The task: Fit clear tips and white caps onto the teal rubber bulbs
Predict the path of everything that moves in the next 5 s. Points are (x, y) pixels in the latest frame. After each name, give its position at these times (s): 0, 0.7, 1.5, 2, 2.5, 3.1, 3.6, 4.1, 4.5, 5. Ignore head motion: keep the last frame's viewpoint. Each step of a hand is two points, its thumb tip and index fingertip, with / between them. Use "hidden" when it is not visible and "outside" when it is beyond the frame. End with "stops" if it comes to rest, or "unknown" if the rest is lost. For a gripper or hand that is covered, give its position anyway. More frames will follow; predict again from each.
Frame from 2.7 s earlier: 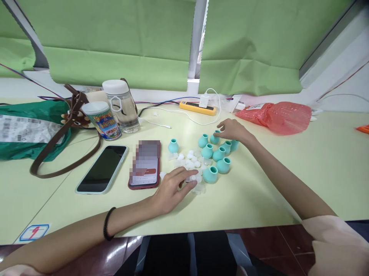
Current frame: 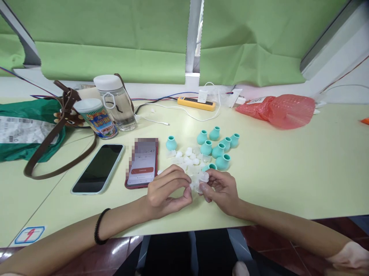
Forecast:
clear plastic tip: (201, 180) (187, 201) (186, 191) (187, 200) (188, 202) (186, 200) (189, 180) (189, 181) stops
left hand: (190, 187)/(193, 191) (178, 170)/(179, 176) (167, 180)/(175, 174) (171, 171)/(174, 177) (178, 174)/(183, 177) (182, 170)/(179, 174) (181, 177)/(183, 179) (183, 185)/(188, 186) (183, 187)/(189, 185) (181, 190)/(189, 185)
right hand: (200, 183)/(204, 186) (189, 209)/(192, 204) (187, 197)/(188, 192) (189, 205)/(189, 199) (191, 208)/(188, 201) (189, 206)/(184, 198) (191, 187)/(184, 186) (189, 188)/(186, 185) (190, 187)/(188, 185) (190, 186)/(192, 188)

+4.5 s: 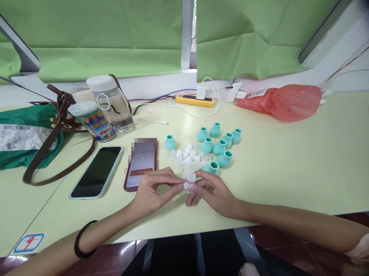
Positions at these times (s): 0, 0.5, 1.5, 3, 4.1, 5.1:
teal rubber bulb: (212, 168) (212, 168) (212, 168) (212, 168) (206, 181) (205, 191)
clear plastic tip: (190, 181) (190, 184) (192, 183) (180, 186) (186, 186) (186, 188)
left hand: (183, 188)/(189, 186) (181, 191)/(189, 186) (176, 195)/(188, 184) (184, 195)/(181, 194) (185, 195)/(184, 194) (184, 191)/(179, 201)
right hand: (191, 188)/(188, 186) (190, 187)/(192, 189) (192, 181)/(193, 186) (206, 189)/(205, 181) (208, 185)/(194, 173) (200, 193)/(193, 189)

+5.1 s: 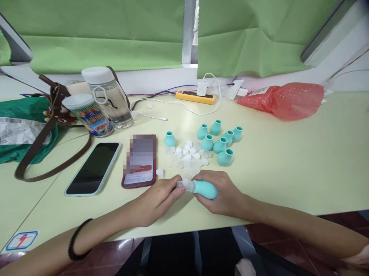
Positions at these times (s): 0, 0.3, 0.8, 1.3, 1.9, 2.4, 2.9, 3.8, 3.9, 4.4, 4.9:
teal rubber bulb: (205, 189) (205, 192) (205, 194) (205, 195) (205, 197) (205, 198) (210, 191) (208, 191) stops
clear plastic tip: (186, 186) (186, 189) (186, 193) (188, 197) (189, 200) (187, 202) (195, 193) (193, 188) (193, 188) (191, 185) (190, 184)
white nozzle cap: (160, 173) (160, 173) (160, 173) (160, 173) (160, 173) (160, 173) (166, 177) (179, 183) stops
left hand: (183, 188)/(179, 199) (185, 194)/(182, 194) (186, 200)/(184, 196) (187, 204)/(184, 196) (190, 208)/(184, 201) (184, 211)/(186, 195) (158, 178)/(165, 180) (176, 189)/(179, 176) (177, 187)/(179, 177) (178, 184)/(179, 173) (179, 186)/(181, 176)
right hand: (200, 191)/(193, 187) (199, 196)/(196, 195) (198, 206)/(197, 201) (200, 209)/(200, 206) (199, 214)/(200, 209) (193, 217)/(197, 210) (196, 210)/(195, 205) (190, 203)/(197, 201) (189, 200)/(197, 201) (188, 198)/(197, 200) (188, 193)/(197, 198)

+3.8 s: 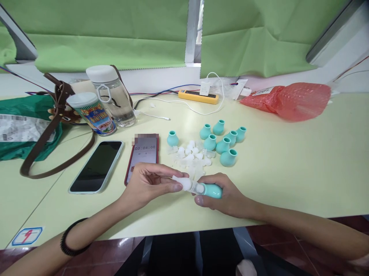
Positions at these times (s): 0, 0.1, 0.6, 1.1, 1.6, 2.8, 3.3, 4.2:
teal rubber bulb: (212, 191) (212, 191) (210, 188) (210, 189) (210, 191) (211, 191) (250, 155) (246, 155)
clear plastic tip: (197, 188) (197, 188) (195, 185) (194, 184) (194, 187) (195, 188) (261, 136) (258, 146)
white nozzle cap: (183, 182) (183, 182) (184, 179) (184, 180) (183, 183) (182, 184) (268, 119) (264, 141)
left hand: (181, 188)/(184, 176) (181, 187)/(184, 177) (182, 184)/(184, 173) (184, 186)/(185, 175) (182, 190)/(186, 179) (183, 200)/(189, 177) (189, 189)/(200, 176) (180, 185)/(193, 178)
right hand: (194, 203)/(201, 201) (193, 200)/(201, 201) (192, 198)/(201, 200) (191, 193)/(201, 198) (192, 195)/(201, 199) (195, 201)/(192, 193) (247, 144)/(250, 138) (243, 142)/(255, 126)

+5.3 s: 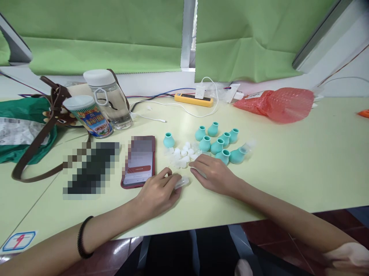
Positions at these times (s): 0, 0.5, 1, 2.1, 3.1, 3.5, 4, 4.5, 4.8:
clear plastic tip: (182, 182) (183, 178) (184, 181) (184, 185) (185, 184) (185, 183) (185, 183) (180, 169) (178, 172)
left hand: (179, 185)/(182, 179) (179, 183)/(183, 174) (179, 184)/(183, 178) (182, 189)/(185, 182) (184, 190)/(184, 184) (182, 187)/(188, 180) (182, 189)/(187, 180) (177, 172)/(177, 173) (176, 170)/(174, 178)
right hand: (194, 169)/(191, 169) (203, 164)/(192, 163) (195, 166)/(186, 159) (175, 166)/(174, 164) (175, 165)/(174, 164) (176, 164)/(175, 162) (175, 166)/(174, 164) (188, 158)/(186, 157) (182, 182)/(181, 177)

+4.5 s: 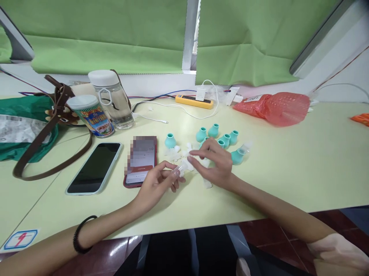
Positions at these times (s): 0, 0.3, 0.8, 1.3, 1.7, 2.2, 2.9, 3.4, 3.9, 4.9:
teal rubber bulb: (206, 141) (206, 141) (206, 141) (206, 141) (206, 141) (206, 141) (206, 141) (206, 141) (206, 141) (194, 150)
clear plastic tip: (182, 169) (181, 172) (181, 173) (182, 177) (182, 181) (184, 179) (184, 182) (181, 180) stops
left hand: (180, 171)/(179, 173) (179, 170)/(177, 177) (180, 171)/(179, 180) (179, 173)/(184, 188) (179, 176)/(187, 190) (181, 178)/(188, 187) (183, 183)/(186, 191) (179, 182)/(180, 188) (179, 177)/(183, 184) (185, 181)/(185, 177)
right hand: (190, 158)/(189, 157) (184, 181)/(184, 176) (187, 178)/(182, 174) (184, 183)/(179, 173) (182, 186)/(178, 177) (183, 186)/(182, 175) (186, 189)/(184, 179) (198, 159)/(190, 159) (196, 166)/(193, 163) (201, 152)/(208, 129)

